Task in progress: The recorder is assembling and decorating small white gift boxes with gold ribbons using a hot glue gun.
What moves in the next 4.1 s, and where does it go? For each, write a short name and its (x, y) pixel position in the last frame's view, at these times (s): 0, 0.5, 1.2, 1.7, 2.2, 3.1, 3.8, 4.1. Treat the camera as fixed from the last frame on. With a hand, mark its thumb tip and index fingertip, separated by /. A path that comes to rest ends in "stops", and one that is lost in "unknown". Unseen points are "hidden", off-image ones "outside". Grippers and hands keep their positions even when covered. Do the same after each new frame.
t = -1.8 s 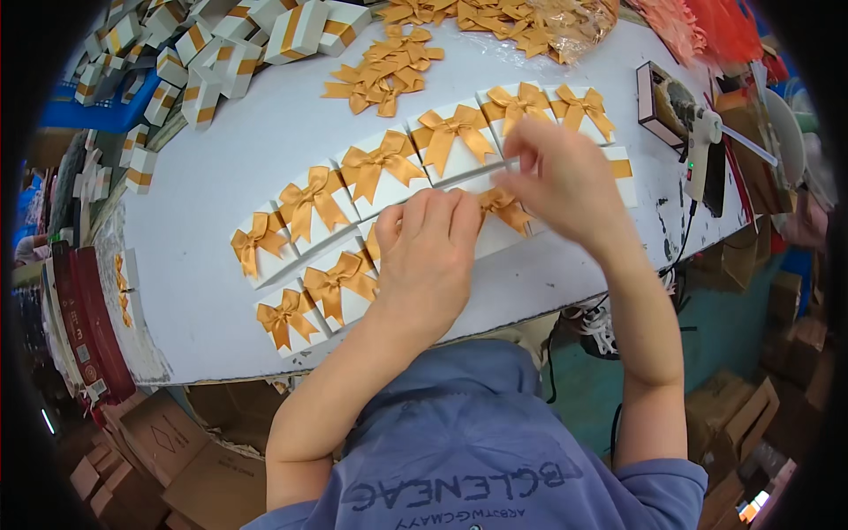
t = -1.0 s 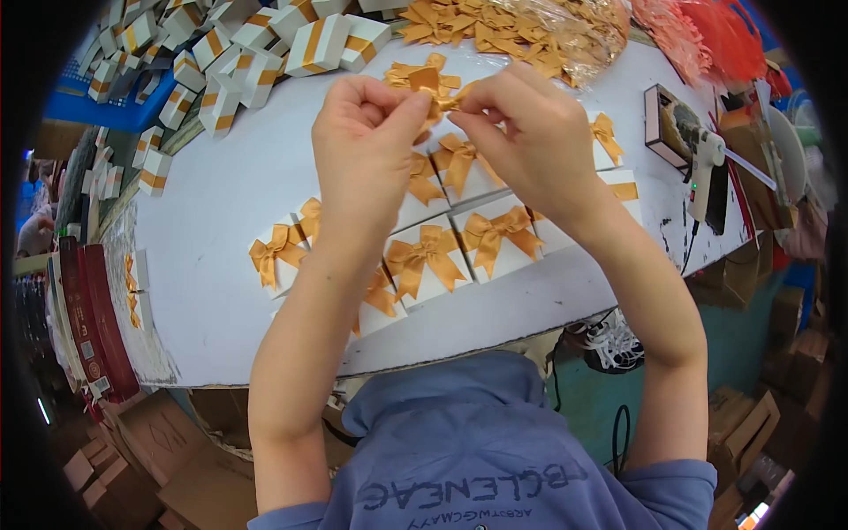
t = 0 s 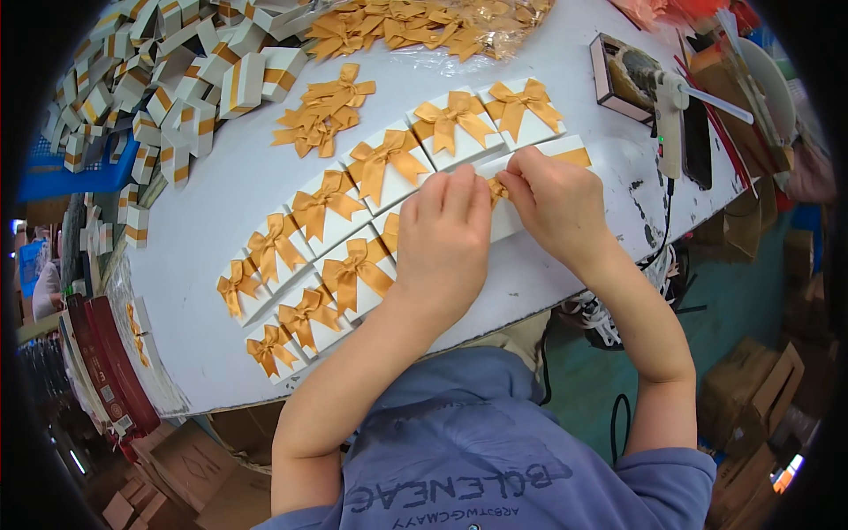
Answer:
white gift box with gold bow: (242, 289) (242, 289) (242, 289) (242, 289) (242, 289) (242, 289) (261, 279) hidden
white gift box with gold bow: (278, 248) (278, 248) (278, 248) (278, 248) (278, 248) (278, 248) (287, 238) (299, 241)
white gift box with gold ribbon: (502, 205) (515, 204) (480, 203) stops
white gift box with gold ribbon: (570, 155) (570, 155) (570, 155) (570, 155) (557, 175) (562, 172) (553, 176) (553, 176)
gold ribbon bow: (497, 189) (514, 202) (483, 200) stops
gold ribbon bow: (348, 86) (353, 83) (449, 106) (559, 165) (554, 166) stops
left hand: (477, 212)/(482, 183) (486, 225)/(496, 186) (432, 115)/(422, 124) (542, 189)/(551, 150) (534, 194)/(544, 157) (538, 279)/(551, 231) (285, 285)/(237, 248) unknown
right hand: (505, 177)/(520, 176) (370, 88)/(379, 78) (449, 108)/(450, 110) (570, 150)/(576, 157) (562, 158)/(573, 160) (570, 218)/(585, 146) (271, 311)/(241, 234) (297, 300)/(264, 233)

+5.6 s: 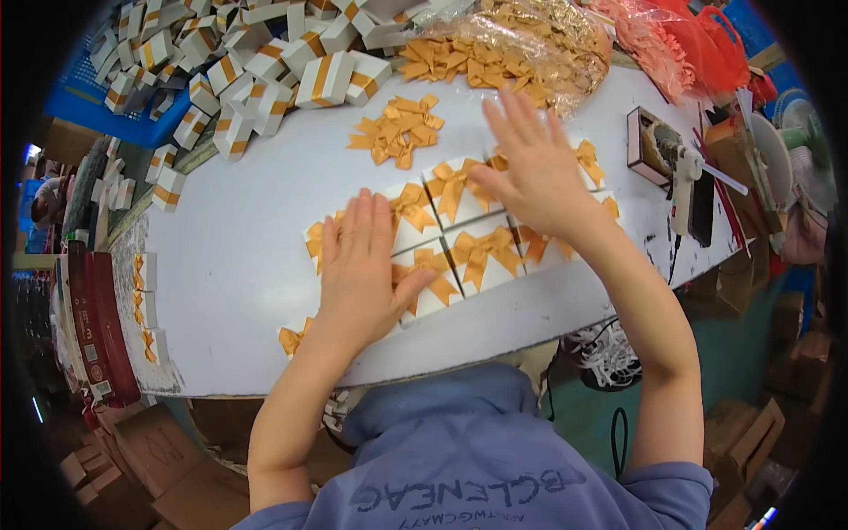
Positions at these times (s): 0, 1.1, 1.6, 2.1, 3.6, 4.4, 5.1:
white gift box with gold bow: (329, 241) (339, 251) (308, 260) hidden hidden hidden hidden
white gift box with gold bow: (409, 212) (409, 212) (366, 232) hidden hidden hidden hidden
white gift box with gold bow: (460, 189) (460, 189) (426, 201) hidden hidden hidden hidden
white gift box with gold bow: (506, 168) (515, 171) (489, 172) hidden hidden hidden hidden
white gift box with gold bow: (586, 162) (586, 162) (538, 166) hidden hidden hidden hidden
white gift box with gold bow: (297, 339) (297, 339) (335, 333) hidden hidden hidden hidden
white gift box with gold bow: (424, 277) (424, 277) (387, 300) hidden hidden hidden hidden
white gift box with gold bow: (485, 256) (485, 256) (453, 271) hidden hidden hidden hidden
white gift box with gold bow: (543, 242) (543, 242) (517, 246) hidden hidden hidden hidden
white gift box with gold ribbon: (604, 212) (604, 212) (561, 230) hidden hidden hidden hidden
gold ribbon bow: (607, 209) (607, 209) (558, 228) hidden hidden hidden hidden
white lid with gold stripe: hidden hidden hidden (148, 204) (199, 163) (215, 276) (220, 277)
white lid with gold stripe: hidden hidden hidden hidden (246, 217) (271, 254) (308, 271)
white lid with gold stripe: hidden hidden hidden hidden (292, 92) (398, 204) (428, 248)
white lid with gold stripe: hidden hidden hidden hidden (254, 122) (359, 158) (418, 173)
left hand: (428, 277)/(381, 200) (347, 298)/(306, 238) (308, 317)/(286, 279) (282, 376)/(250, 341) (263, 203)/(242, 174) (245, 295)/(212, 263) (289, 307)/(304, 263)
right hand: (474, 175)/(489, 108) (565, 189)/(566, 136) (550, 203)/(547, 148) (291, 370)/(272, 324) (295, 145)/(264, 128) (389, 151)/(377, 162) (444, 240)/(469, 203)

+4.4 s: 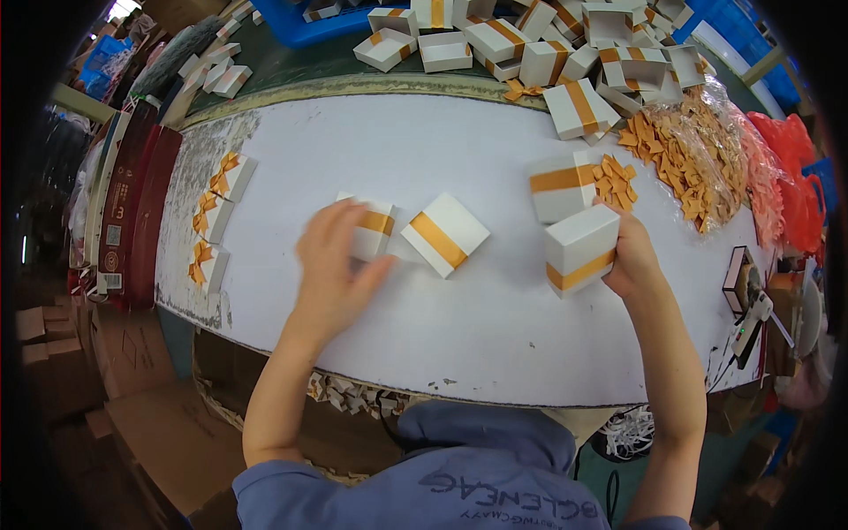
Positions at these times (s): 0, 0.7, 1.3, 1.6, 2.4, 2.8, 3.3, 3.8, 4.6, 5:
white lid with gold stripe: (366, 228) (358, 228) (350, 213) (332, 200) (392, 219) (370, 214) (370, 214) (340, 215) (349, 230) (355, 223)
white lid with gold stripe: (445, 235) (465, 267) (403, 253) (378, 233) (452, 232) (452, 232) (452, 232) (358, 238) (376, 244) (386, 231)
white lid with gold stripe: (583, 248) (591, 297) (487, 253) (487, 253) (487, 253) (503, 262) (427, 246) (424, 249) (441, 247) (441, 247)
white lid with gold stripe: (562, 187) (601, 227) (569, 230) (549, 233) (585, 250) (552, 298) (512, 279) (493, 268) (513, 263) (513, 263)
white lid with gold stripe: (575, 109) (575, 109) (575, 109) (575, 109) (575, 109) (586, 112) (603, 284) (588, 268) stops
white lid with gold stripe: hidden hidden hidden hidden hidden (566, 180) (566, 180) (675, 283) (653, 294) (650, 281)
left hand: (386, 263)/(364, 209) (424, 294)/(469, 258) (378, 292)/(403, 232) (349, 273)/(375, 214) (366, 267)/(371, 183) (469, 349)/(510, 256) (492, 322)/(523, 254) (349, 287)/(354, 183) (358, 295)/(381, 204) (370, 277)/(383, 190)
right hand: (597, 199)/(576, 199) (608, 296)/(623, 270) (579, 275)/(571, 202) (556, 263)/(541, 199) (603, 283)/(590, 226) (583, 129)/(598, 101) (605, 306)/(615, 256) (697, 268)/(697, 262) (642, 281)/(663, 226) (649, 317)/(658, 257)

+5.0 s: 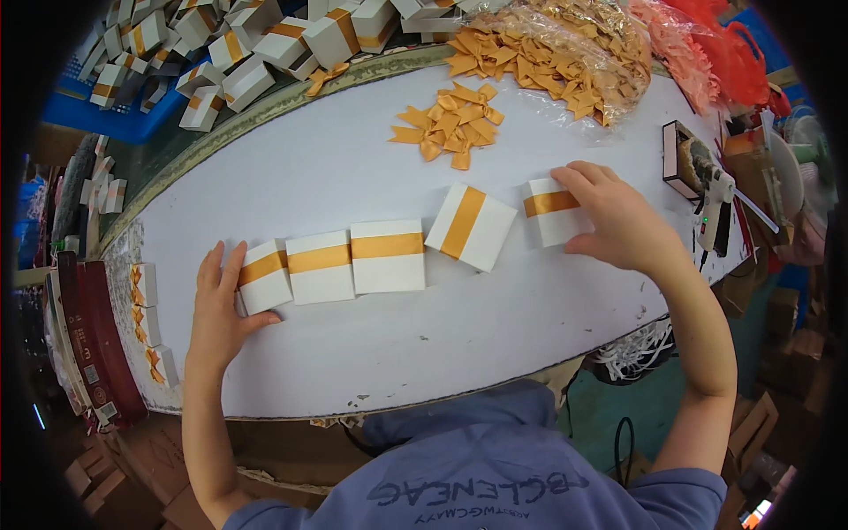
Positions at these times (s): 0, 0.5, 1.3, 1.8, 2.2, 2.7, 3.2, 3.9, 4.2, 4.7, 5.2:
white lid with gold stripe: (232, 285) (247, 296) (309, 346) stops
white lid with gold stripe: (262, 277) (279, 289) (368, 329) stops
white lid with gold stripe: (321, 266) (334, 273) (439, 313) stops
white lid with gold stripe: (387, 254) (401, 250) (509, 289) stops
white lid with gold stripe: (470, 227) (464, 235) (572, 273) stops
white lid with gold stripe: (556, 211) (563, 221) (616, 248) stops
white lid with gold stripe: hidden hidden hidden hidden hidden (277, 38) (303, 199) (299, 249) stops
white lid with gold stripe: hidden hidden hidden hidden hidden (327, 56) (373, 208) (387, 203) (364, 192) (349, 209) (349, 209)
white lid with gold stripe: hidden hidden hidden hidden hidden hidden (419, 45) (480, 169) (471, 170) (444, 157) (444, 157)
white lid with gold stripe: hidden hidden hidden hidden hidden hidden (419, 65) (419, 65) (419, 65) (417, 69) (566, 158)
white lid with gold stripe: hidden hidden hidden hidden hidden hidden (338, 43) (338, 43) (338, 43) (338, 43) (351, 68)
small heap of gold bows: (450, 123) (450, 123) (450, 123) (471, 87) (476, 93) stops
gold ribbon bow: (327, 77) (327, 77) (327, 77) (325, 81) (425, 107) hidden hidden hidden hidden hidden hidden
left hand: (271, 322)/(242, 244) (294, 331)/(253, 257) (345, 373)/(293, 274) (326, 99)/(317, 75) (414, 120)/(417, 111) (317, 64)/(308, 51) (285, 238)/(287, 237) (381, 241)/(408, 186) (353, 228)/(356, 172) (362, 200)/(343, 127) (313, 115)/(320, 96)
right hand: (573, 250)/(559, 178) (486, 286)/(467, 203) (598, 253)/(578, 161) (480, 123)/(463, 80) (445, 55)/(436, 32) (354, 83)/(350, 70) (412, 163)/(406, 151) (506, 117)/(507, 135) (526, 169)/(509, 146) (444, 103)/(434, 87) (598, 125)/(583, 135)

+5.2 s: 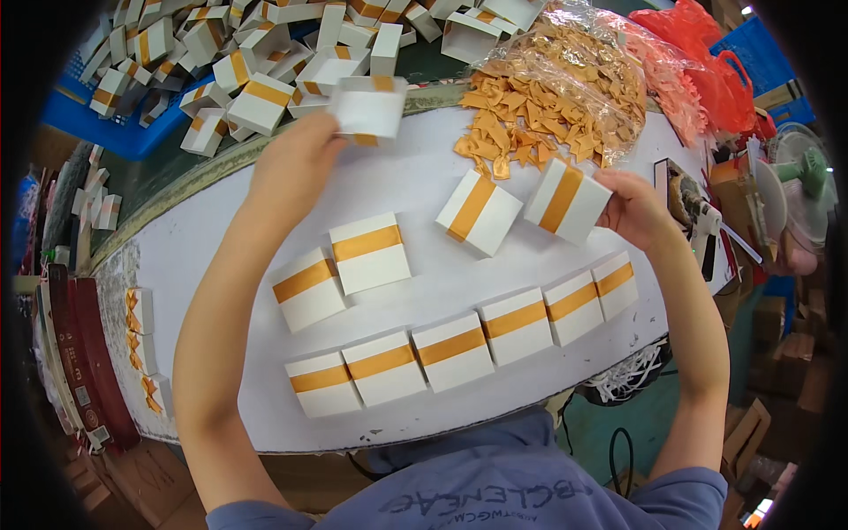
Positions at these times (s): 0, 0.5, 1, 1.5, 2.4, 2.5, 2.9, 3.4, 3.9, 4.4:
white lid with gold stripe: (322, 384) (322, 384) (322, 384) (322, 384) (322, 384) (322, 384) (322, 384) (322, 384) (322, 384) (334, 403)
white lid with gold stripe: (384, 368) (384, 368) (384, 368) (384, 368) (384, 368) (384, 368) (384, 368) (384, 368) (384, 368) (393, 383)
white lid with gold stripe: (615, 285) (615, 285) (615, 285) (615, 285) (615, 285) (615, 285) (615, 285) (615, 285) (615, 285) (608, 307)
white lid with gold stripe: (309, 289) (309, 289) (302, 285) (419, 264) (419, 264) (419, 264) (419, 264) (419, 264) (419, 264) (439, 288)
white lid with gold stripe: (370, 252) (370, 252) (370, 252) (370, 252) (370, 252) (370, 252) (370, 252) (370, 252) (370, 252) (500, 258)
white lid with gold stripe: (478, 212) (478, 212) (425, 217) (542, 222) (542, 222) (542, 222) (542, 222) (542, 222) (542, 222) (557, 246)
white lid with gold stripe: (567, 201) (534, 214) (544, 201) (498, 183) (593, 224) (593, 224) (593, 224) (593, 224) (593, 224) (601, 245)
white lid with gold stripe: (367, 109) (234, 313) (222, 321) (259, 321) (356, 290) (356, 290) (356, 290) (356, 290) (356, 290) (375, 317)
white lid with gold stripe: hidden hidden hidden hidden hidden hidden (372, 75) (265, 243) (293, 301) (318, 337)
white lid with gold stripe: hidden hidden hidden hidden (331, 73) (331, 73) (258, 126) (206, 162) stops
left hand: (323, 152)/(330, 132) (210, 340)/(226, 338) (315, 331)/(264, 262) (290, 344)/(239, 277) (332, 196)/(314, 138) (332, 143)/(320, 91) (283, 150)/(278, 139) (282, 274)/(214, 208) (294, 335)/(286, 270) (322, 368)/(308, 306)
right hand: (595, 167)/(582, 177) (558, 224)/(542, 168) (458, 251)/(431, 178) (523, 203)/(491, 160) (541, 190)/(518, 136) (459, 150)/(429, 102) (403, 80)/(391, 65) (278, 224)/(288, 228) (612, 203)/(616, 175) (590, 260)/(597, 218)

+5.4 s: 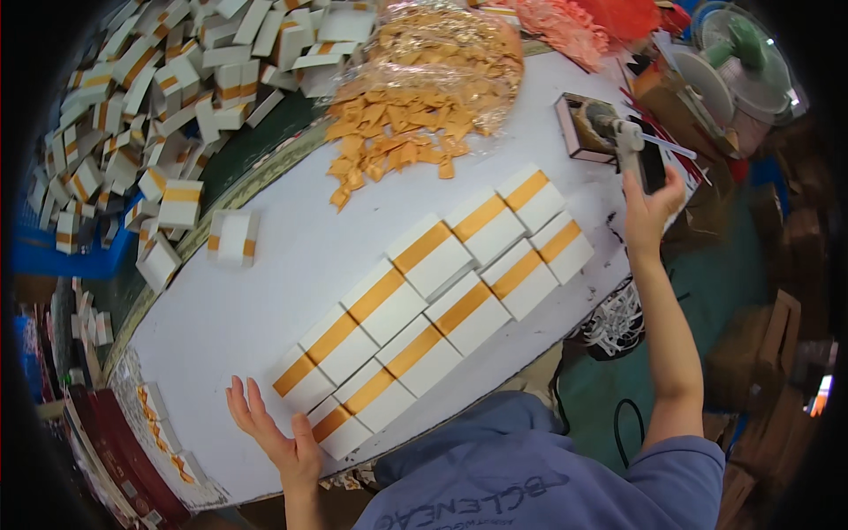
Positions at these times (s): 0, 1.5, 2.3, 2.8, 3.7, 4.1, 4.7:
hot glue gun: (627, 142) (356, 377) (336, 348) (389, 350) (511, 262) (562, 227) (600, 204)
left hand: (298, 411)/(250, 380) (322, 389)/(274, 363) (326, 400)/(272, 378) (397, 409)/(358, 378) (477, 371)/(451, 326) (511, 338)/(496, 287) (555, 306)/(538, 255)
right hand: (616, 175)/(652, 159) (409, 401)/(397, 387) (416, 363)/(406, 363) (443, 368)/(432, 351) (525, 294)/(520, 288) (572, 260)/(558, 257) (601, 234)/(591, 242)

